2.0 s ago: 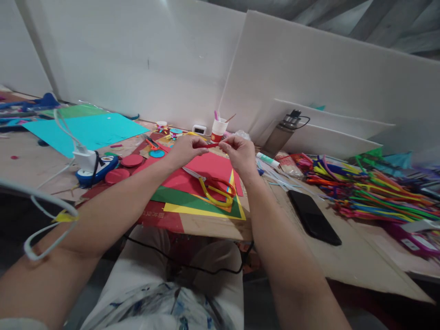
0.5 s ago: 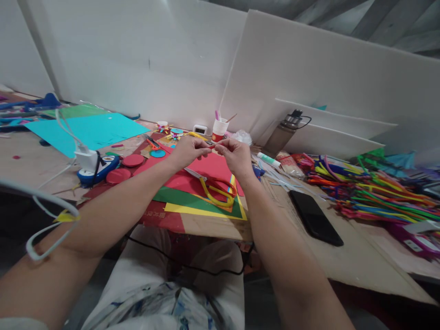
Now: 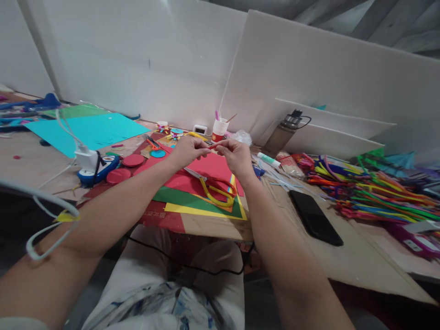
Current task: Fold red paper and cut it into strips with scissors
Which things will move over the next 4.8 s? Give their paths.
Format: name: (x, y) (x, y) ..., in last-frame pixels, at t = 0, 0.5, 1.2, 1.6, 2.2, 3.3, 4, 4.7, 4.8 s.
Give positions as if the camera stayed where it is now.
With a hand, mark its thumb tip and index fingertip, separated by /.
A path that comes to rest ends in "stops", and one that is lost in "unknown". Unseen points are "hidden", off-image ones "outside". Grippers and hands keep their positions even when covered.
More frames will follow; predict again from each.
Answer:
right hand: (217, 146)/(214, 146) (213, 149)/(212, 148) (216, 147)/(216, 148) (213, 149)/(214, 150) (217, 146)/(216, 148) (223, 141)/(223, 144) (220, 143)/(221, 146) (223, 142)/(224, 144) (224, 141)/(224, 144)

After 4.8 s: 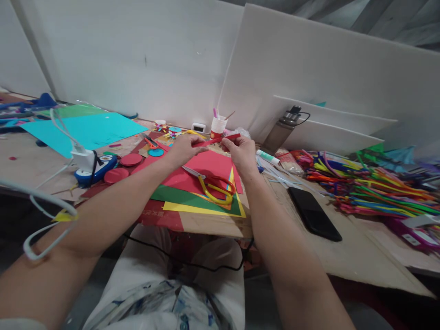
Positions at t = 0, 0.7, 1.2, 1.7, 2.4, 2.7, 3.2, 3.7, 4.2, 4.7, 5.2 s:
right hand: (222, 139)/(222, 141) (223, 138)/(222, 140) (217, 141)/(218, 142) (218, 141)/(218, 143) (213, 143)/(213, 145) (217, 141)/(217, 143) (219, 140)/(219, 143) (216, 142)/(216, 145) (220, 139)/(219, 141) stops

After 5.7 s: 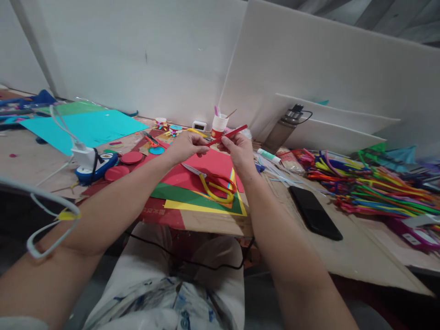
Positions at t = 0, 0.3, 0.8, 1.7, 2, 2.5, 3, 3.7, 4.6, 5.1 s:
red paper strip: (222, 138) (223, 138) (228, 138) (231, 137) (230, 137) (231, 137) (236, 135) (235, 133) (231, 134) (223, 141)
left hand: (211, 150)/(209, 149) (211, 150)/(209, 151) (211, 150)/(210, 146) (208, 146)/(206, 146) (210, 149)/(208, 149) (208, 147)/(207, 151) (208, 146)/(207, 150) (208, 137)/(207, 139) (197, 119)/(194, 123) (209, 148)/(208, 152)
right hand: (221, 136)/(222, 138) (216, 139)/(219, 138) (217, 141)/(218, 141) (220, 139)/(221, 139) (219, 140)/(220, 140) (219, 140)/(221, 140) (226, 136)/(228, 137) (230, 133)/(234, 133) (226, 133)/(229, 133) (213, 146)/(214, 145)

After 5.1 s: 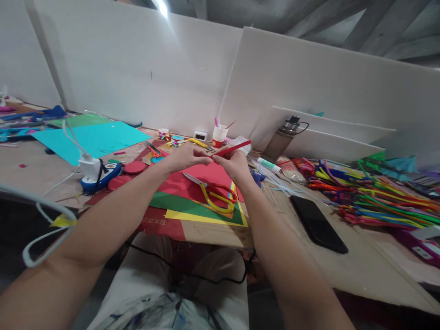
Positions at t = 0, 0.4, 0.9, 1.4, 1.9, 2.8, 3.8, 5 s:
red paper strip: (224, 152) (222, 154) (224, 153) (225, 153) (226, 152) (221, 156) (216, 156) (205, 174)
left hand: (210, 159)/(209, 162) (212, 166)/(212, 171) (214, 168)/(214, 171) (213, 169)/(214, 173) (213, 171)/(213, 174) (210, 152)/(212, 165) (219, 160)/(215, 166) (220, 164)/(216, 170)
right hand: (214, 157)/(215, 156) (212, 159)/(214, 158) (216, 159)/(217, 157) (218, 157)/(221, 157) (222, 155)/(223, 153) (218, 158)/(221, 154) (212, 153)/(212, 158) (238, 139)/(232, 143)

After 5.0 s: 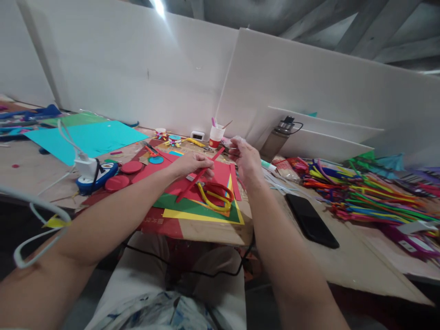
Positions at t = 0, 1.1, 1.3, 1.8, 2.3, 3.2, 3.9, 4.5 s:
red paper strip: (201, 173) (213, 167) (211, 165) (213, 163) (223, 157) (198, 132) (183, 141) (182, 144)
left hand: (216, 163)/(213, 169) (217, 162)/(217, 171) (217, 161)/(217, 169) (217, 163)/(215, 171) (218, 169)/(213, 175) (208, 150)/(208, 154) (207, 151)/(201, 157) (205, 150)/(200, 158)
right hand: (234, 139)/(228, 143) (220, 146)/(221, 152) (216, 149)/(219, 156) (215, 152)/(217, 159) (226, 146)/(229, 153) (201, 159)/(200, 165) (207, 155)/(207, 161) (208, 155)/(206, 161)

